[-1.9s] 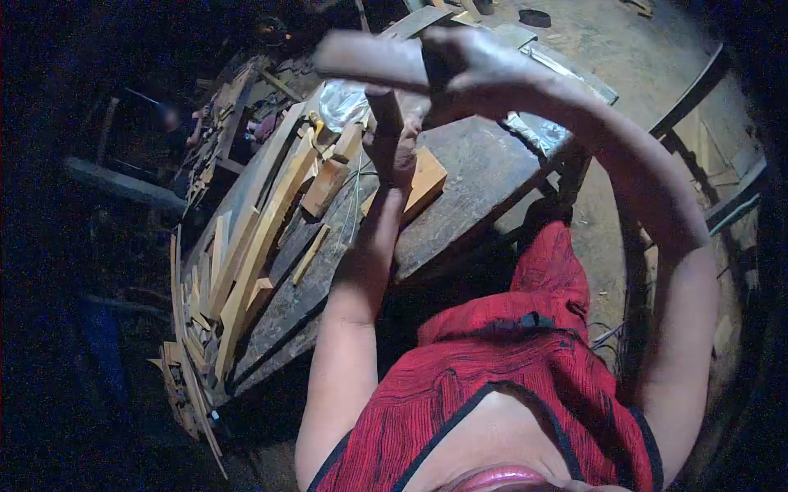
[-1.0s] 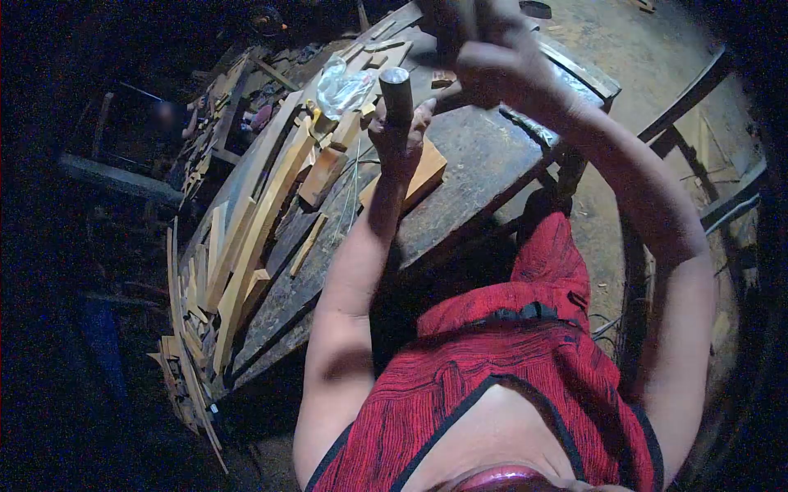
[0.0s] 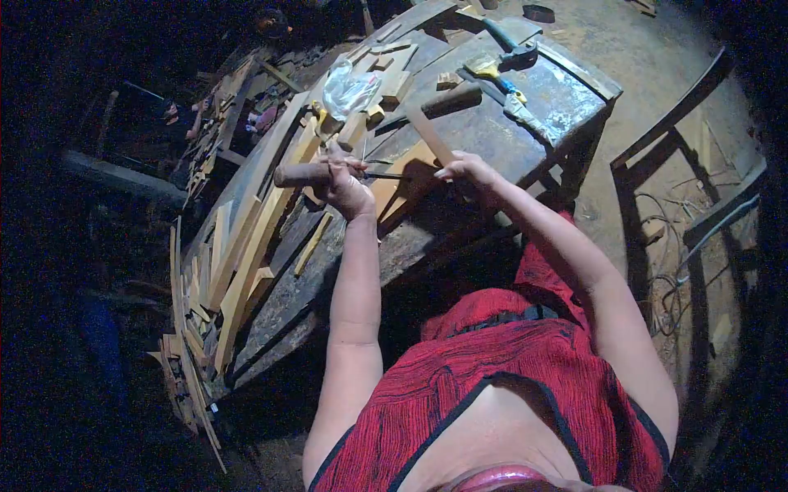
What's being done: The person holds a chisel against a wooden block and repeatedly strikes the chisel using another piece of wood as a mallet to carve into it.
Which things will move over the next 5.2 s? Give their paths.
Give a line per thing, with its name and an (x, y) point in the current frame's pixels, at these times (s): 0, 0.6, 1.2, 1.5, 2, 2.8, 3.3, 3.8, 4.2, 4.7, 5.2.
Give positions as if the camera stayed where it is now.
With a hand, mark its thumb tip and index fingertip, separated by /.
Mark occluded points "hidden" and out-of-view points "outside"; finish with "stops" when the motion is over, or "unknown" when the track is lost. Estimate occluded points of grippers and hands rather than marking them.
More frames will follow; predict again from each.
wooden-handled chisel: (332, 173) (324, 179) (338, 157) (339, 168) (333, 182) (332, 206) (336, 201) (338, 198) (346, 176) (344, 162) (328, 170)
flat piece of wood (mallet): (435, 143) (469, 138) (468, 138) (369, 88) (189, 155) (366, 112) (537, 255) (591, 318) stops
left hand: (335, 147)/(331, 155) (324, 149)/(323, 160) (342, 131)/(340, 144) (355, 142)/(343, 153) (339, 157)/(338, 165) (327, 182)/(327, 192) (332, 180)/(326, 187) (335, 175)/(328, 185) (361, 155)/(346, 157) (355, 140)/(345, 145) (327, 142)/(324, 153)
right hand: (442, 174)/(439, 165) (470, 154)/(458, 160) (463, 154)/(457, 160) (398, 124)/(383, 92) (253, 184)/(221, 152) (405, 165)/(393, 119) (582, 326)/(575, 326) (588, 336)/(581, 336) (592, 336)/(584, 335) (594, 340)/(584, 338) (598, 338)/(587, 338)

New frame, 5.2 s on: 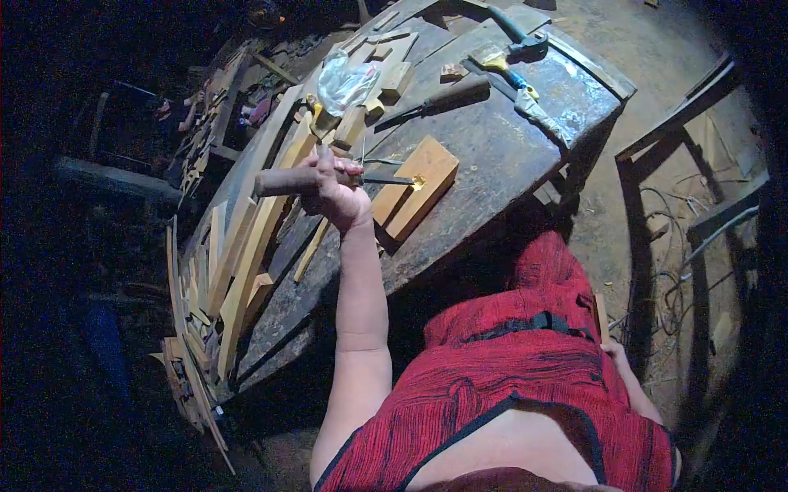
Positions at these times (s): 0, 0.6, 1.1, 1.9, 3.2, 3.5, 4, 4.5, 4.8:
wooden-handled chisel: (326, 181) (345, 164) (330, 200) (365, 204) (350, 211) (353, 205) (348, 206) (356, 179) (381, 138)
flat piece of wood (mallet): (603, 323) (618, 320) (525, 145) (261, 241) (194, 245) (232, 232) (382, 89) (477, 122) (488, 117)
left hand: (323, 150)/(321, 161) (355, 134)/(346, 145) (333, 172)/(326, 178) (337, 190)/(329, 194) (346, 188)/(322, 189) (345, 191)/(333, 181) (346, 180)/(344, 189) (359, 152)/(349, 161) (403, 130)/(390, 124)
right hand: (606, 346)/(594, 344) (620, 332)/(612, 331) (551, 197)/(539, 144) (298, 249)/(260, 215) (276, 252)/(241, 201) (290, 235)/(265, 185) (405, 138)/(410, 116) (483, 154)/(482, 153) (496, 143)/(487, 152)

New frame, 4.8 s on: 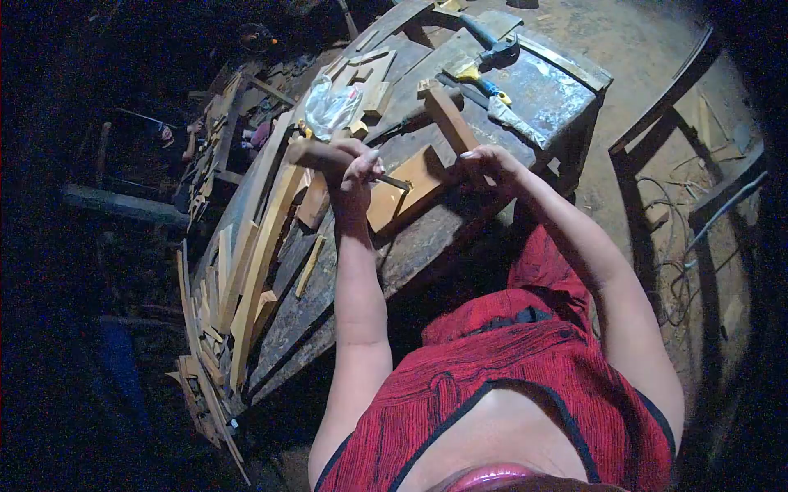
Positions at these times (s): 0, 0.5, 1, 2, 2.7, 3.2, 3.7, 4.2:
wooden-handled chisel: (348, 165) (348, 150) (365, 137) (378, 149) (313, 196) (323, 189) (336, 194) (324, 203)
flat piece of wood (mallet): (456, 130) (474, 132) (471, 131) (368, 116) (447, 146) (441, 147) (254, 217) (223, 216)
left hand: (367, 156)/(356, 151) (359, 128)/(346, 132) (389, 122)/(378, 128) (404, 126)/(386, 125) (303, 172)/(305, 183) (324, 165)/(318, 173) (325, 176)/(322, 185) (324, 180)/(322, 186)
right hand: (465, 155)/(459, 163) (471, 146)/(461, 157) (471, 147)/(459, 157) (425, 140)/(402, 89) (451, 174)/(450, 177) (449, 177)/(455, 176) (245, 212)/(214, 181) (253, 217)/(239, 180)

